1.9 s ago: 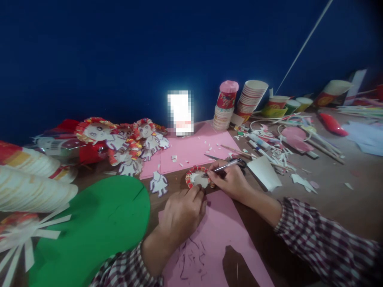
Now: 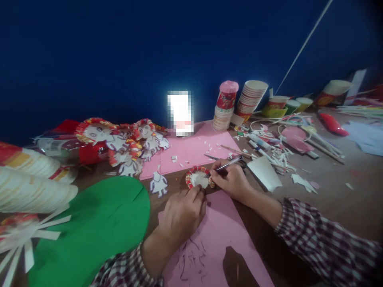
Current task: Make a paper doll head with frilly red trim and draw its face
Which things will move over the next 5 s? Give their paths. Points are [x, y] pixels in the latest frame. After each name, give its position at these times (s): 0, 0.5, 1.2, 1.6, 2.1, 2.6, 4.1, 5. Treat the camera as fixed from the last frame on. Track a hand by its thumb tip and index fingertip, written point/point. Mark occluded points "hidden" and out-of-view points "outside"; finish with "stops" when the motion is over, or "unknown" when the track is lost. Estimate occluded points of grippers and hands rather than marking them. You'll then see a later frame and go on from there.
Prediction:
slim black and silver pen: [227, 165] [232, 163] [219, 171] stops
right hand: [211, 172]/[213, 174] [213, 168]/[214, 170] [208, 175]/[208, 173] stops

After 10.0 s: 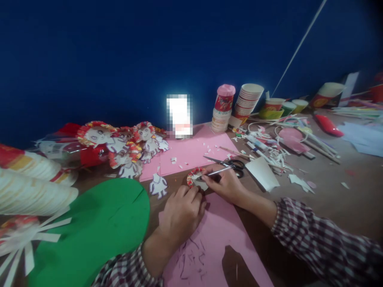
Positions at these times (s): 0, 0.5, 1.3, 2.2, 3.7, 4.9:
slim black and silver pen: [216, 172] [215, 173] [216, 173] [217, 172] [229, 171] [251, 146]
left hand: [203, 202]/[202, 198] [203, 201]/[201, 199] [203, 201]/[201, 199] [203, 202]/[201, 200] [200, 199]/[202, 193] [189, 187]/[190, 181]
right hand: [205, 176]/[203, 176] [205, 178]/[203, 177] [205, 179]/[203, 178] [206, 178]/[204, 178] [215, 165]/[210, 161] [253, 149]/[249, 143]

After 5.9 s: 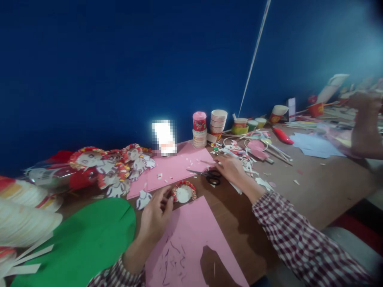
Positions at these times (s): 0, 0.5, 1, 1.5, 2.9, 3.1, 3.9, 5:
white marker with purple tip: hidden hidden hidden hidden [200, 197] [204, 205] [261, 202] [240, 155]
left hand: [172, 198]/[171, 187] [171, 196]/[169, 187] [171, 196]/[169, 189] [171, 196]/[170, 189] [178, 196]/[179, 180] [184, 198]/[184, 191] [134, 238]/[140, 229] [190, 218]/[191, 205]
right hand: [216, 163]/[214, 162] [213, 161]/[212, 162] [214, 162]/[211, 162] [233, 158]/[235, 158] [193, 193]/[197, 189] [192, 201]/[198, 197] [247, 203]/[245, 202] [235, 157]/[237, 153]

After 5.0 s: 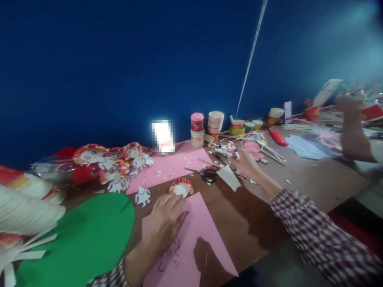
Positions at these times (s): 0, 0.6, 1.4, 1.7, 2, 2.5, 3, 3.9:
white marker with purple tip: [235, 155] [236, 152] [202, 163] [198, 169] [197, 175] [197, 173] [200, 172] [193, 180]
left hand: [185, 211]/[187, 200] [185, 213]/[185, 201] [177, 205]/[180, 193] [178, 204]/[179, 196] [180, 207]/[181, 196] [173, 201]/[174, 193] [180, 209]/[183, 199] [185, 216]/[184, 204]
right hand: [230, 157]/[233, 152] [235, 153]/[231, 156] [190, 168]/[188, 167] [187, 177]/[188, 178] [185, 181]/[187, 180] [186, 178]/[188, 177] [187, 177]/[189, 177] [186, 185]/[185, 185]

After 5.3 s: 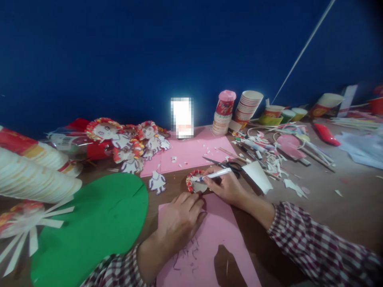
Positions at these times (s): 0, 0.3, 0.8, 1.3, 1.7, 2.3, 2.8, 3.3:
white marker with purple tip: [215, 175] [215, 174] [215, 174] [215, 174] [217, 174] [219, 165] [216, 169] [215, 170]
left hand: [204, 213]/[204, 203] [204, 212]/[203, 202] [203, 213]/[204, 202] [203, 213]/[204, 202] [204, 212]/[204, 202] [191, 197]/[195, 185] [191, 197]/[196, 191] [193, 197]/[197, 191]
right hand: [206, 179]/[205, 177] [206, 179]/[205, 178] [206, 179]/[205, 177] [206, 179]/[205, 177] [206, 179]/[206, 177] [204, 171]/[204, 169] [203, 177]/[203, 178] [203, 177]/[202, 178]

